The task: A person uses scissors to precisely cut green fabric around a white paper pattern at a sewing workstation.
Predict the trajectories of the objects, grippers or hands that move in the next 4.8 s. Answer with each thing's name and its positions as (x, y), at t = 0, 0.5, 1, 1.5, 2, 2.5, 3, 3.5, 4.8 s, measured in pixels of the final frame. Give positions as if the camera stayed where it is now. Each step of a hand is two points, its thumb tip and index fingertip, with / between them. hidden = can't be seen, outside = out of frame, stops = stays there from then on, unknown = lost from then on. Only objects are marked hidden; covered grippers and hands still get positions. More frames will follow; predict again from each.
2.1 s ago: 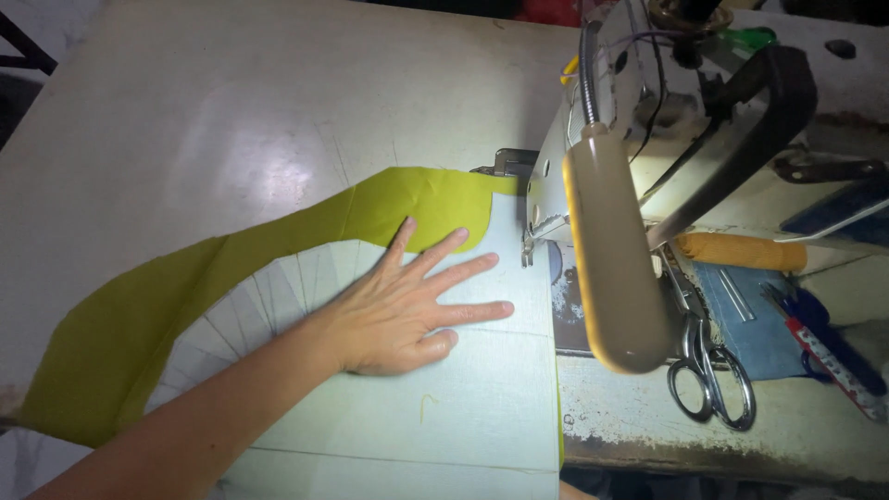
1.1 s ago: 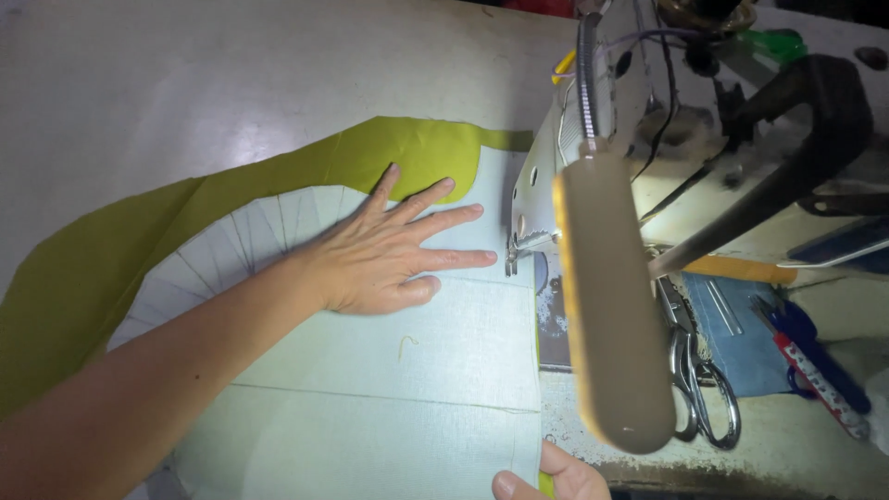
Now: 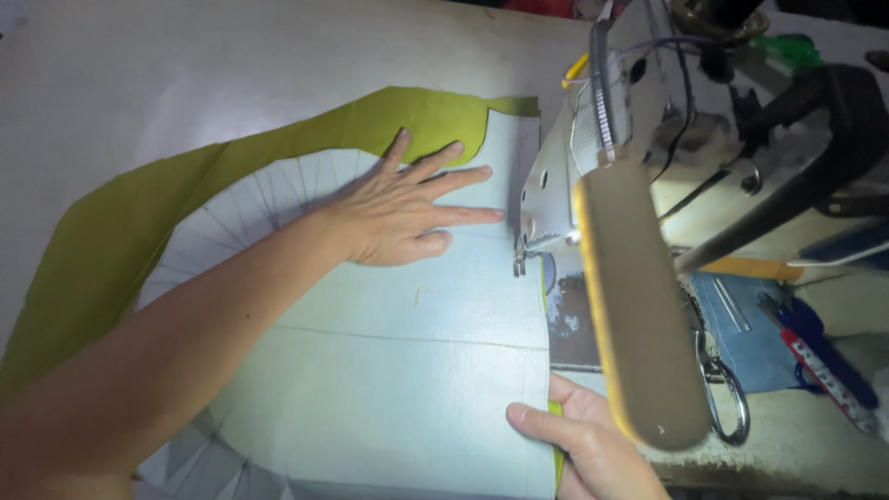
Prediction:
white paper pattern: (368, 312) (339, 340) (336, 347) (338, 353) (331, 355) (330, 350) (336, 359) (339, 344) (330, 372)
green fabric: (132, 229) (76, 319) (61, 337) (62, 332) (48, 342) (45, 344) (59, 343) (91, 316) (36, 364)
slim red and white tool: (825, 378) (825, 378) (825, 378) (825, 378) (825, 378) (825, 378) (825, 378) (806, 360) (587, 392)
left hand: (443, 235)/(500, 219) (468, 358)/(500, 334) (465, 368)/(490, 351) (485, 456)/(477, 378) (484, 462)/(461, 350) (481, 462)/(454, 339) (493, 460)/(473, 349) (537, 384)/(539, 366) (576, 407)/(548, 397)
right hand: (508, 413)/(489, 372) (513, 445)/(500, 373) outside/(532, 420) (566, 439)/(549, 433) (544, 413)/(530, 418) (509, 345)/(516, 354) (644, 376)/(629, 358) (800, 365)/(814, 338) (579, 392)/(588, 374)

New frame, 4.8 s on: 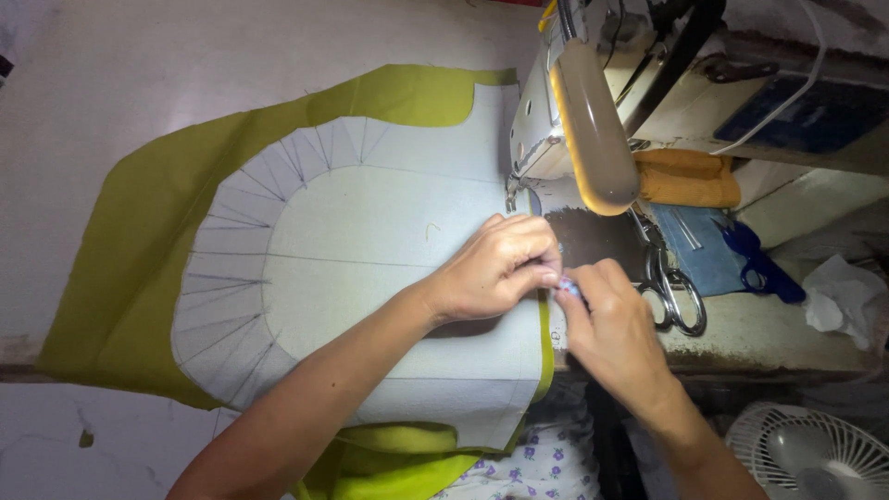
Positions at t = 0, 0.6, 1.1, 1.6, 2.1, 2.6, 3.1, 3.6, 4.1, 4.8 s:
green fabric: (142, 236) (136, 238) (129, 240) (141, 236) (135, 243) (125, 254) (131, 247) (132, 249) (132, 253) (128, 261)
slim red and white tool: (572, 290) (726, 280) stops
left hand: (563, 276)/(541, 277) (492, 216)/(518, 223) (476, 221)/(498, 231) (477, 223)/(498, 231) (481, 279)/(506, 287) (476, 313)/(489, 323) (452, 334)/(472, 282) (451, 334)/(473, 285) (451, 333)/(474, 285) (457, 311)/(490, 327)
right hand: (566, 292)/(572, 278) (592, 273)/(590, 267) (531, 311)/(538, 312) (525, 310)/(522, 321) (547, 442)/(570, 413) outside/(505, 477) (531, 340)/(511, 335) (519, 324)/(503, 328) (507, 304)/(505, 306) (576, 393)/(561, 415)

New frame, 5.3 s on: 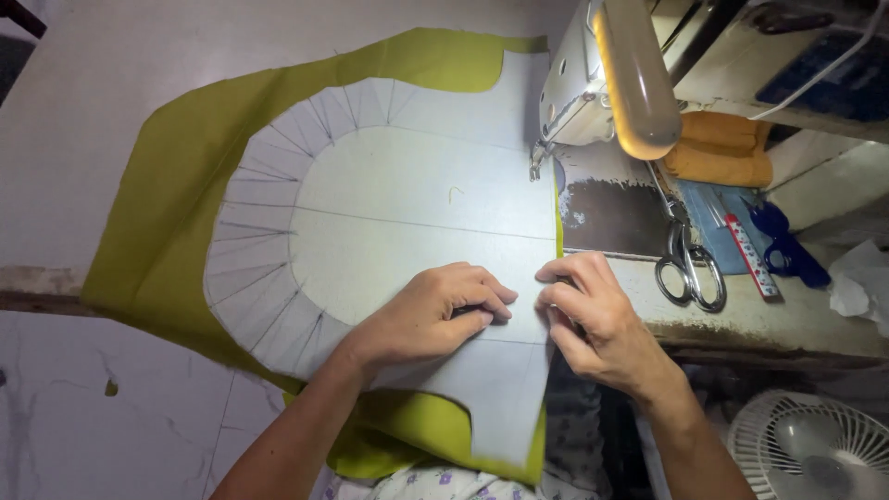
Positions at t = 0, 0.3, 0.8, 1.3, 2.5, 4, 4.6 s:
left hand: (491, 315)/(505, 319) (489, 311)/(507, 320) (488, 312)/(507, 319) (488, 312)/(509, 317) (534, 377)/(526, 295) (458, 323)/(493, 291) (493, 417)/(518, 394)
right hand: (554, 306)/(547, 311) (550, 313)/(545, 313) (544, 296)/(545, 303) (546, 328)/(550, 336) (495, 462)/(482, 395) (508, 425)/(514, 435) (585, 357)/(570, 343)

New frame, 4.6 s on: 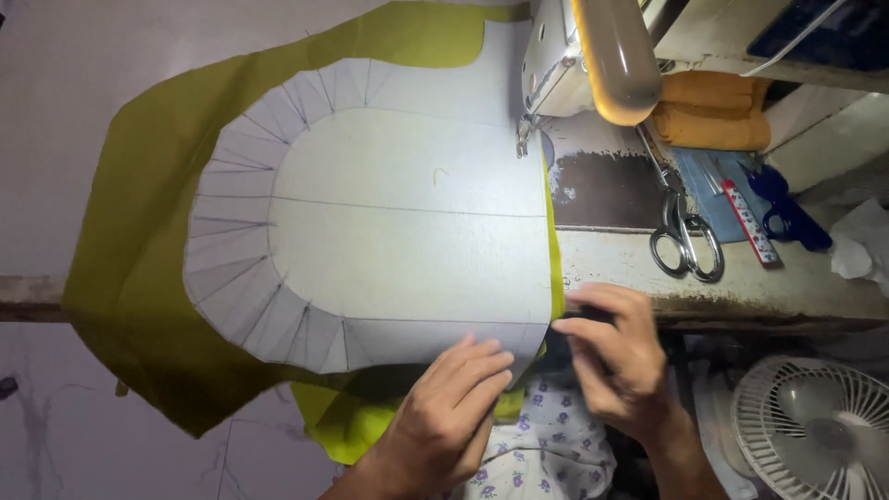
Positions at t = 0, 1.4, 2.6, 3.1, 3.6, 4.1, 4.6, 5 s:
white paper pattern: (375, 211) (374, 218) (377, 220) (373, 220) (377, 215) (388, 224) (378, 204) (376, 204)
green fabric: (146, 194) (136, 204) (135, 203) (136, 205) (139, 204) (122, 218) (147, 215) (144, 231)
left hand: (484, 401)/(509, 376) (484, 400)/(489, 378) (481, 396)/(476, 408) (481, 396)/(485, 380) (468, 417)/(452, 436) outside/(529, 458) (419, 399)/(399, 380) (397, 391)/(384, 370)
right hand: (576, 335)/(560, 322) (520, 333)/(534, 330) (528, 327)/(539, 332) (538, 351)/(528, 357) (553, 424)/(543, 394) (573, 488)/(588, 385) (579, 445)/(546, 429) (516, 337)/(500, 326)

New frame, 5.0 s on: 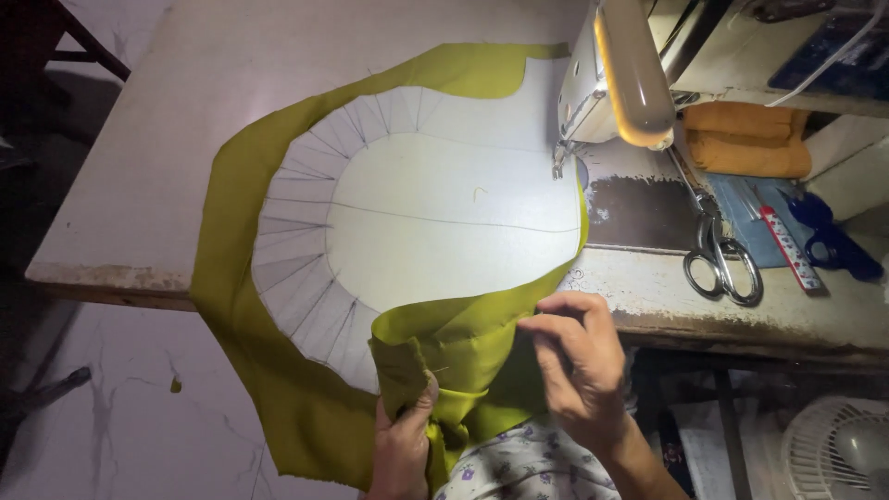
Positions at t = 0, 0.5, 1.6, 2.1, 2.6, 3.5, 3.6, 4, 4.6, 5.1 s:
white paper pattern: (420, 215) (419, 218) (420, 218) (427, 235) (426, 233) (430, 236) (429, 237) (432, 233) (431, 234) (421, 230)
green fabric: (231, 229) (229, 232) (228, 233) (238, 218) (240, 208) (239, 211) (238, 213) (241, 207) (240, 208) (234, 205)
left hand: (429, 389)/(417, 371) (430, 383)/(417, 371) (439, 387)/(421, 368) (532, 471)/(548, 431) (502, 478)/(521, 424) (496, 368)/(527, 339) (498, 369)/(528, 338) (486, 362)/(528, 330) (493, 364)/(534, 335) (499, 282)/(509, 247)
right hand: (542, 338)/(527, 327) (545, 341)/(527, 331) (546, 394)/(532, 404) (620, 385)/(595, 363) (581, 374)/(573, 354) (558, 375)/(545, 348) (558, 379)/(548, 345) (588, 376)/(580, 363) (552, 362)/(564, 352) (572, 358)/(583, 371)

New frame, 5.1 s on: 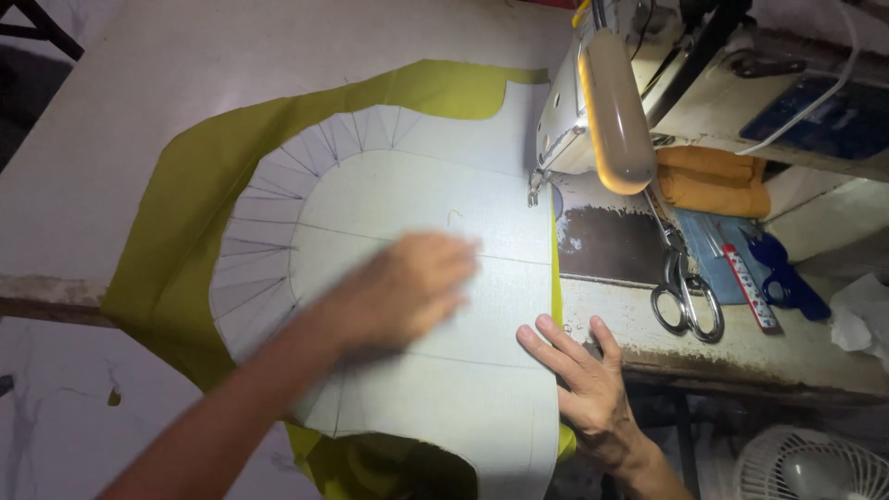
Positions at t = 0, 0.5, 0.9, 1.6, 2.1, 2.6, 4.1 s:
white paper pattern: (389, 250) (393, 244) (395, 240) (400, 222) (407, 191) (416, 162) (420, 169)
green fabric: (183, 215) (196, 203) (208, 189) (211, 171) (229, 140) (255, 107) (237, 225)
left hand: (467, 308)/(479, 272) (501, 240)/(515, 186) (508, 258)/(521, 190) (511, 232)/(520, 165) (513, 197)/(520, 134) (518, 157)/(524, 104) (512, 346)/(530, 333)
right hand: (537, 391)/(547, 402) (550, 390)/(546, 389) (550, 377)/(549, 380) (535, 347)/(538, 348) (546, 302)/(538, 299) (558, 245)/(550, 253) (567, 281)/(546, 286)

